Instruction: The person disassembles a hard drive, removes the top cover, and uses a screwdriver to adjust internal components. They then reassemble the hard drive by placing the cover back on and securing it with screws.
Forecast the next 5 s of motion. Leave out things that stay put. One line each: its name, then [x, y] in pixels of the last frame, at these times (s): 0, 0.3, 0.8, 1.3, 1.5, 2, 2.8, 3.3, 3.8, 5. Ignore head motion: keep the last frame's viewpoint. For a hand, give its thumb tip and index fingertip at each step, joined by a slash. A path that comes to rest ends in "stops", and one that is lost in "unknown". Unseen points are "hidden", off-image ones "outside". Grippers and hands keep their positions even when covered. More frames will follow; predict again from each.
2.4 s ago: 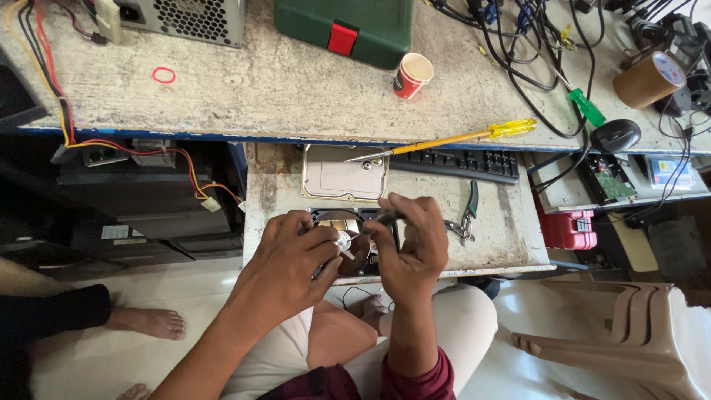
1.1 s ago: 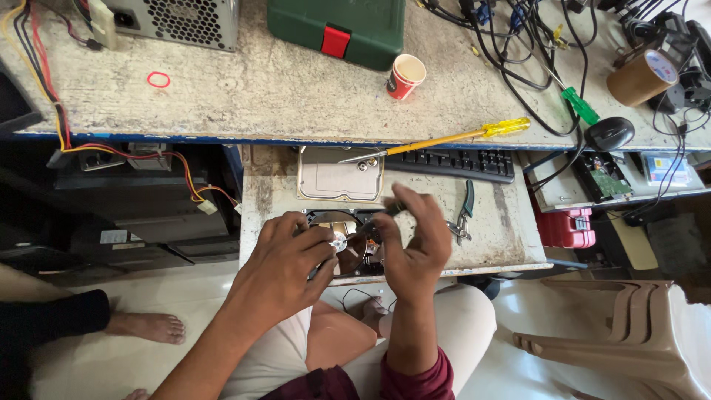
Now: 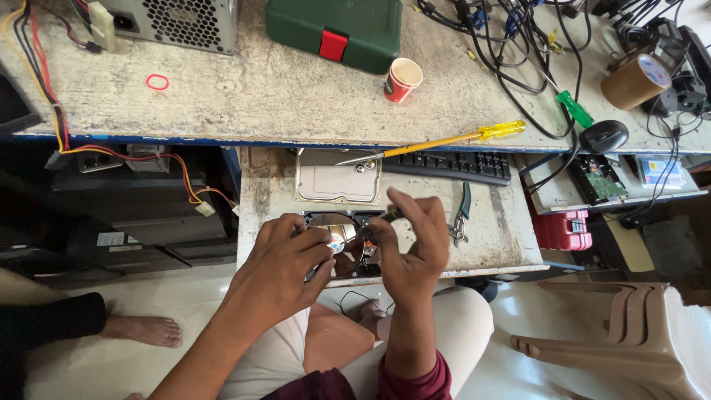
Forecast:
small dark green precision screwdriver: [375, 224] [375, 224] [371, 222] [367, 222] [371, 223] [366, 221] [381, 223] [439, 221] [431, 222] [427, 221]
left hand: [331, 266]/[328, 251] [330, 265]/[329, 250] [327, 263]/[330, 245] [311, 252]/[317, 226] [310, 252]/[317, 227] [311, 254]/[316, 229] [324, 261]/[330, 229] [328, 271]/[321, 233] [327, 269]/[327, 233] [326, 271]/[325, 238]
right hand: [376, 216]/[393, 187] [373, 217]/[387, 189] [368, 223]/[381, 193] [353, 220]/[378, 192] [364, 219]/[390, 194] [357, 216]/[379, 193] [375, 220]/[399, 198] [453, 210]/[495, 196] [444, 211]/[482, 195] [439, 210]/[475, 195]

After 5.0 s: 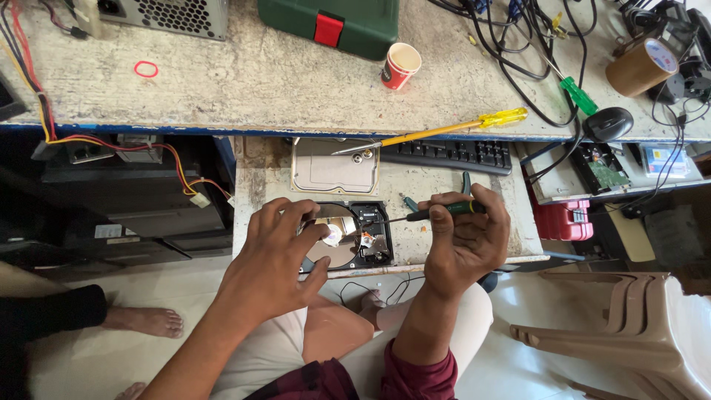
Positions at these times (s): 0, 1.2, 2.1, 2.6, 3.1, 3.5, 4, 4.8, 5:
left hand: [323, 265]/[322, 232] [338, 268]/[336, 230] [339, 276]/[325, 239] [341, 276]/[333, 226] [340, 274]/[332, 224] [339, 274]/[333, 227] [342, 274]/[327, 227] [341, 274]/[329, 222] [342, 275]/[331, 223]
right hand: [437, 203]/[474, 187] [434, 203]/[471, 187] [433, 203]/[468, 186] [431, 203]/[466, 185] [431, 203]/[465, 185] [431, 204]/[467, 187] [431, 204]/[466, 186] [426, 204]/[462, 187] [425, 205]/[460, 187]

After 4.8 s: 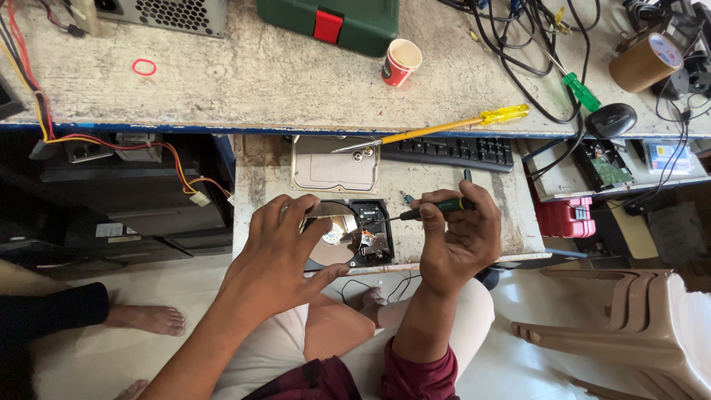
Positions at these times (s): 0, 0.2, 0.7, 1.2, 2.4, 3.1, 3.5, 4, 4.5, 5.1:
small dark green precision screwdriver: [418, 213] [416, 214] [416, 213] [411, 215] [410, 214] [407, 216] [407, 217] [401, 218] [408, 218] [424, 218]
left hand: [342, 272]/[329, 220] [342, 273]/[331, 221] [340, 274]/[326, 224] [341, 275]/[327, 222] [337, 271]/[330, 236] [337, 270]/[320, 226] [340, 276]/[324, 225] [340, 276]/[327, 226] [339, 276]/[333, 226] [342, 280]/[340, 239]
right hand: [426, 202]/[462, 184] [425, 203]/[460, 185] [423, 203]/[460, 184] [409, 208]/[441, 186] [395, 214]/[426, 191] [394, 214]/[426, 192] [395, 215]/[426, 193] [383, 219]/[415, 193] [387, 218]/[420, 194] [400, 216]/[436, 196]

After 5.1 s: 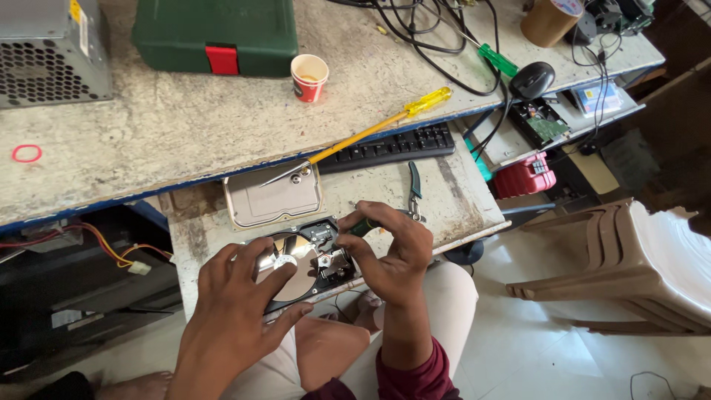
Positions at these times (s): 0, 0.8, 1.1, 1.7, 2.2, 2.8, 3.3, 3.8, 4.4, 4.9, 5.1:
small dark green precision screwdriver: [351, 233] [348, 230] [364, 218] [460, 209] [451, 215] [397, 222] [399, 229] [429, 225] stops
left hand: [302, 310]/[292, 268] [300, 299]/[271, 270] [302, 301]/[271, 257] [304, 298]/[278, 246] [304, 299]/[280, 244] [304, 301]/[274, 242] [277, 270]/[223, 222] [279, 268]/[222, 219] [282, 277]/[216, 221] [268, 279]/[213, 221] [264, 280]/[212, 220]
right hand: [336, 234]/[361, 206] [333, 232]/[353, 203] [349, 215]/[373, 185] [464, 202]/[505, 177] [449, 215]/[447, 197] [409, 232]/[392, 217] [411, 235]/[391, 222] [373, 217]/[360, 199] [314, 207]/[308, 183] [323, 205]/[316, 178] [326, 207]/[320, 177]

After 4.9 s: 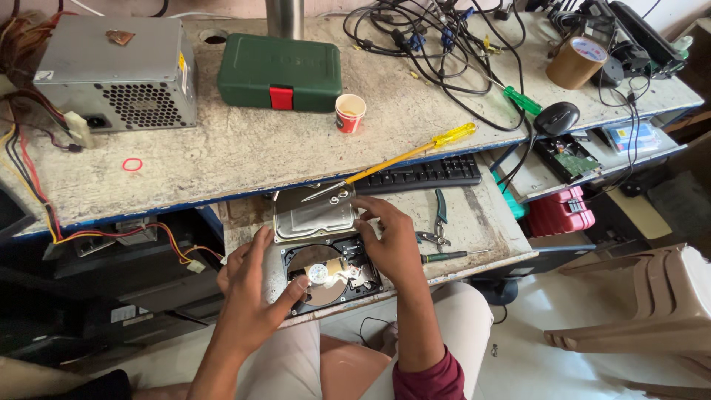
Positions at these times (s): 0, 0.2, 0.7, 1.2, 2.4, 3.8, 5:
metal hard drive cover: [314, 213] [317, 213] [324, 223] [321, 234] [275, 230] [309, 245] [305, 261]
left hand: [306, 283]/[264, 229] [302, 283]/[264, 228] [291, 278]/[263, 229] [279, 269]/[257, 233] [241, 261]/[226, 228] [262, 267]/[250, 243] [258, 276]/[247, 250]
right hand: [357, 224]/[353, 199] [359, 226]/[357, 199] [368, 242]/[370, 211] [367, 260]/[371, 210] [331, 224]/[327, 217] [362, 227]/[364, 220] [350, 235]/[353, 226]

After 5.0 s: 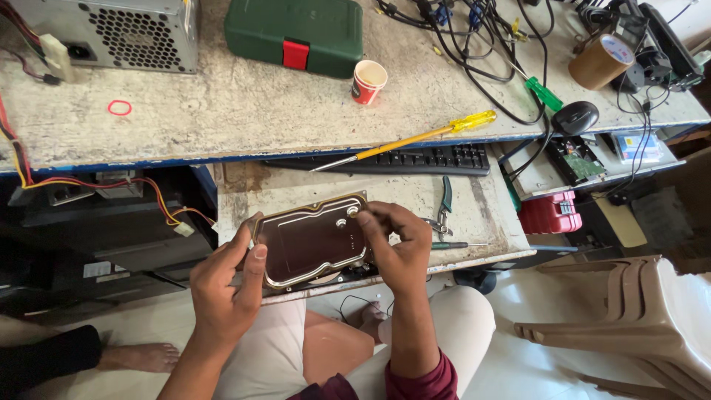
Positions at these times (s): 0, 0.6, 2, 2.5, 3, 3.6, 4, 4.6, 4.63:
left hand: [262, 249]/[252, 220] [265, 248]/[252, 218] [274, 254]/[265, 221] [279, 257]/[268, 226] [274, 254]/[264, 221] [272, 255]/[261, 222] [268, 252]/[254, 222] [250, 264]/[261, 241] [249, 263]/[261, 240]
right hand: [362, 215]/[366, 206] [366, 213]/[367, 204] [370, 220]/[374, 214] [371, 224]/[379, 224] [372, 225]/[378, 224] [371, 229]/[378, 228] [368, 223]/[373, 219] [373, 230]/[374, 225] [374, 229]/[374, 225]

